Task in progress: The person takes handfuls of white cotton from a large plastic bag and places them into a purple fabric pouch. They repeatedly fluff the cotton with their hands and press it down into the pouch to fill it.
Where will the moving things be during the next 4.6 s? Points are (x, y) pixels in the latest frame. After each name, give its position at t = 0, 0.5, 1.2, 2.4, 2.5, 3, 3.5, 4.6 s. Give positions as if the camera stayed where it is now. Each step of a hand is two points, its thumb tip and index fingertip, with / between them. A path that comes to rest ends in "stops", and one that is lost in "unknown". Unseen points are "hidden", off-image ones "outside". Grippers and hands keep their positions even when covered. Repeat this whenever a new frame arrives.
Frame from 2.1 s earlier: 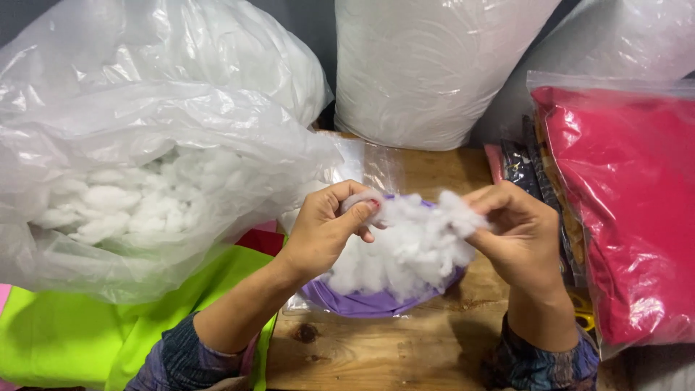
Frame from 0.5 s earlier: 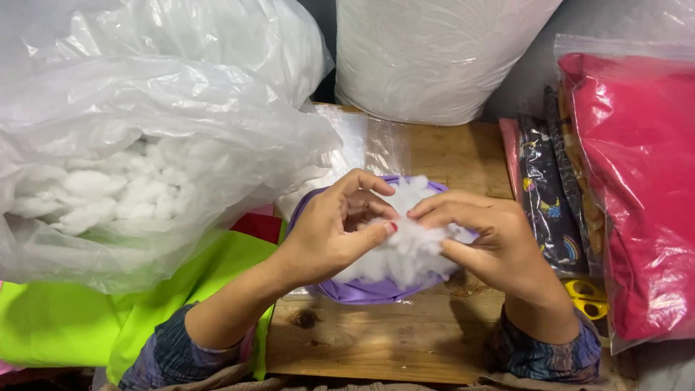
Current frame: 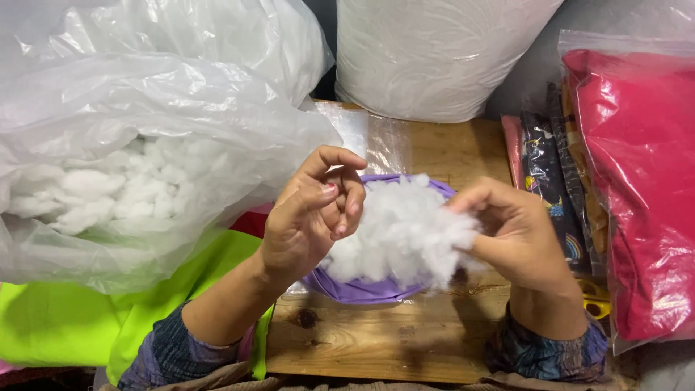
handful of white cotton: (443, 237) (420, 245) (366, 234) hidden hidden hidden hidden hidden
left hand: (335, 191)/(359, 167) (360, 260)/(388, 239) (351, 252)/(354, 216) (363, 241)/(366, 221) (361, 239)/(364, 221) (392, 258)/(392, 215) (396, 282)/(394, 207) (409, 245)/(414, 199)
right hand: (444, 239)/(450, 215) (413, 236)/(411, 228) (372, 250)/(359, 232) (371, 251)/(375, 211) (383, 253)/(381, 216) (405, 244)/(401, 207) (381, 268)/(394, 209) (400, 269)/(408, 222)

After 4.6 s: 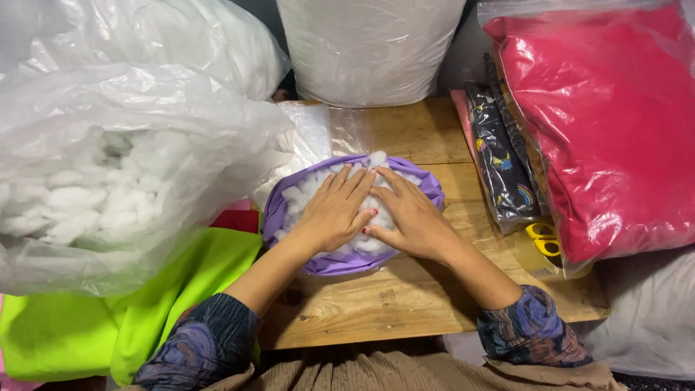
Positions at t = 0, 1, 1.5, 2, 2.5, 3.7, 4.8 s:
left hand: (374, 214)/(373, 173) (270, 226)/(272, 221) (258, 226)/(260, 220) (414, 228)/(422, 192) (379, 219)/(380, 197) (328, 232)/(323, 213) (348, 203)/(335, 168)
right hand: (366, 235)/(368, 192) (306, 243)/(298, 214) (309, 239)/(301, 217) (433, 182)/(438, 174) (436, 178)/(436, 171) (373, 210)/(367, 180) (356, 184)/(356, 151)

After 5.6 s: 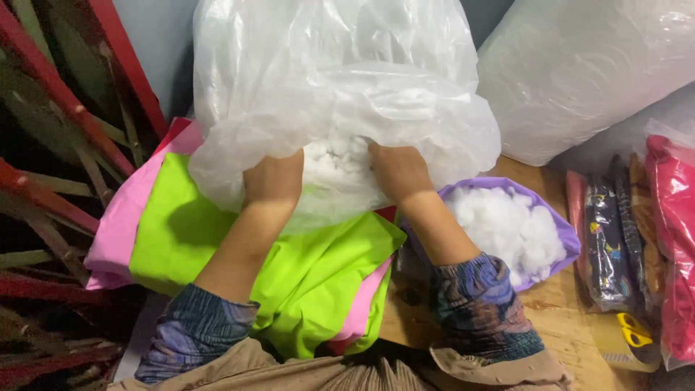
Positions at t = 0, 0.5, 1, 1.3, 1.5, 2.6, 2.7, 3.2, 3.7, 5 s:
handful of white cotton: hidden hidden (387, 135) (398, 142) (393, 144) (566, 187) (561, 185) (574, 195) (562, 182) (577, 211)
left hand: (315, 144)/(310, 138) (337, 172)/(336, 133) (372, 149)/(384, 113) (418, 142)/(383, 108) (397, 144)/(394, 120) (568, 168)/(567, 173) (557, 158)/(549, 164) (564, 178)/(545, 188) (569, 156)/(562, 177) (621, 206)/(589, 178)
right hand: (377, 167)/(374, 153) (346, 166)/(350, 119) (377, 134)/(391, 139) (397, 129)/(393, 112) (413, 126)/(391, 124) (611, 192)/(592, 189) (608, 192)/(591, 191) (679, 188)/(638, 198) (627, 197)/(633, 174) (579, 199)/(580, 191)

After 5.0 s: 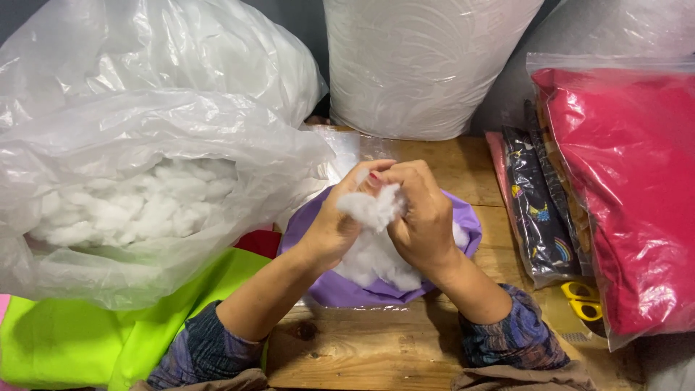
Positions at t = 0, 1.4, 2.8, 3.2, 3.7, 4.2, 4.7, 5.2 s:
handful of white cotton: (371, 206) (372, 180) (338, 168) (359, 171) (379, 182) (373, 190) (357, 185) (335, 172)
left hand: (371, 198)/(394, 160) (383, 187)/(384, 181) (347, 170)/(342, 172) (373, 186)/(367, 160) (386, 194)/(387, 184) (389, 204)/(388, 194) (380, 198)/(387, 183) (365, 182)/(367, 154)
right hand: (374, 190)/(379, 180) (436, 193)/(441, 192) (413, 199)/(411, 196) (423, 175)/(430, 162) (422, 173)/(428, 150) (408, 192)/(411, 166) (435, 207)/(435, 159) (446, 197)/(449, 190)

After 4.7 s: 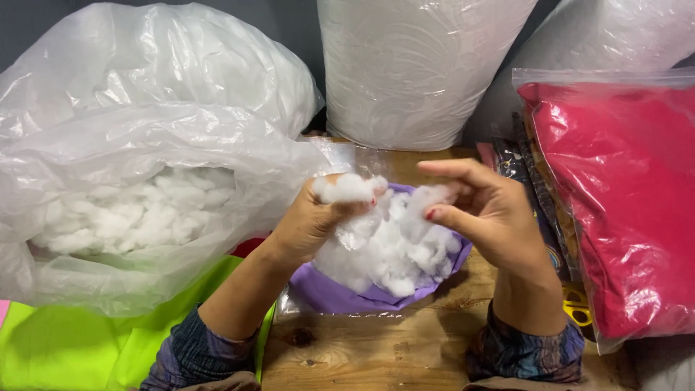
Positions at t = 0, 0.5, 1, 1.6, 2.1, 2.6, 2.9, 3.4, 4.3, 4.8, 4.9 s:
handful of white cotton: (351, 192) (330, 181) (359, 231) (367, 217) (374, 220) (371, 216) (368, 218) (351, 205) (360, 194) (358, 196) (354, 192)
left hand: (373, 204)/(380, 191) (359, 190)/(361, 164) (349, 245)/(345, 238) (384, 237)/(377, 232) (385, 242)/(389, 229) (374, 234)/(397, 204) (371, 236)/(398, 193) (367, 220)/(395, 187) (363, 192)/(366, 191) (375, 211)/(370, 192) (369, 201)/(364, 182)
right hand: (426, 214)/(424, 168) (436, 204)/(438, 198) (385, 236)/(383, 234) (375, 236)/(372, 213) (414, 244)/(406, 233) (462, 200)/(467, 189) (406, 243)/(402, 189) (483, 205)/(481, 199) (380, 205)/(373, 198) (435, 188)/(431, 186) (457, 181)/(454, 181)

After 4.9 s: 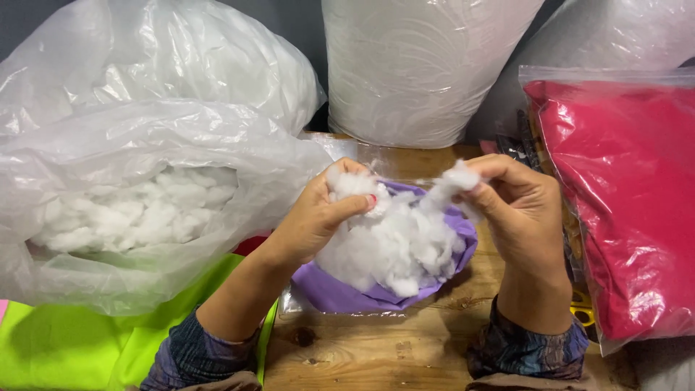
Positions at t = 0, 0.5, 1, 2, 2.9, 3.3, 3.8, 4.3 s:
handful of white cotton: (359, 191) (366, 190) (374, 200) (374, 204) (345, 180) (347, 183) (347, 182) (373, 195)
left hand: (375, 200)/(369, 181) (380, 196)/(372, 189) (389, 223)/(376, 197) (379, 223)/(380, 199) (355, 195)/(351, 169) (352, 197)/(362, 167) (370, 194)/(365, 167) (372, 219)/(386, 171)
right hand: (465, 180)/(462, 180) (398, 209)/(388, 188) (413, 210)/(406, 196) (386, 229)/(382, 192) (426, 234)/(414, 177) (427, 207)/(428, 200) (607, 238)/(600, 225) (411, 226)/(391, 196)

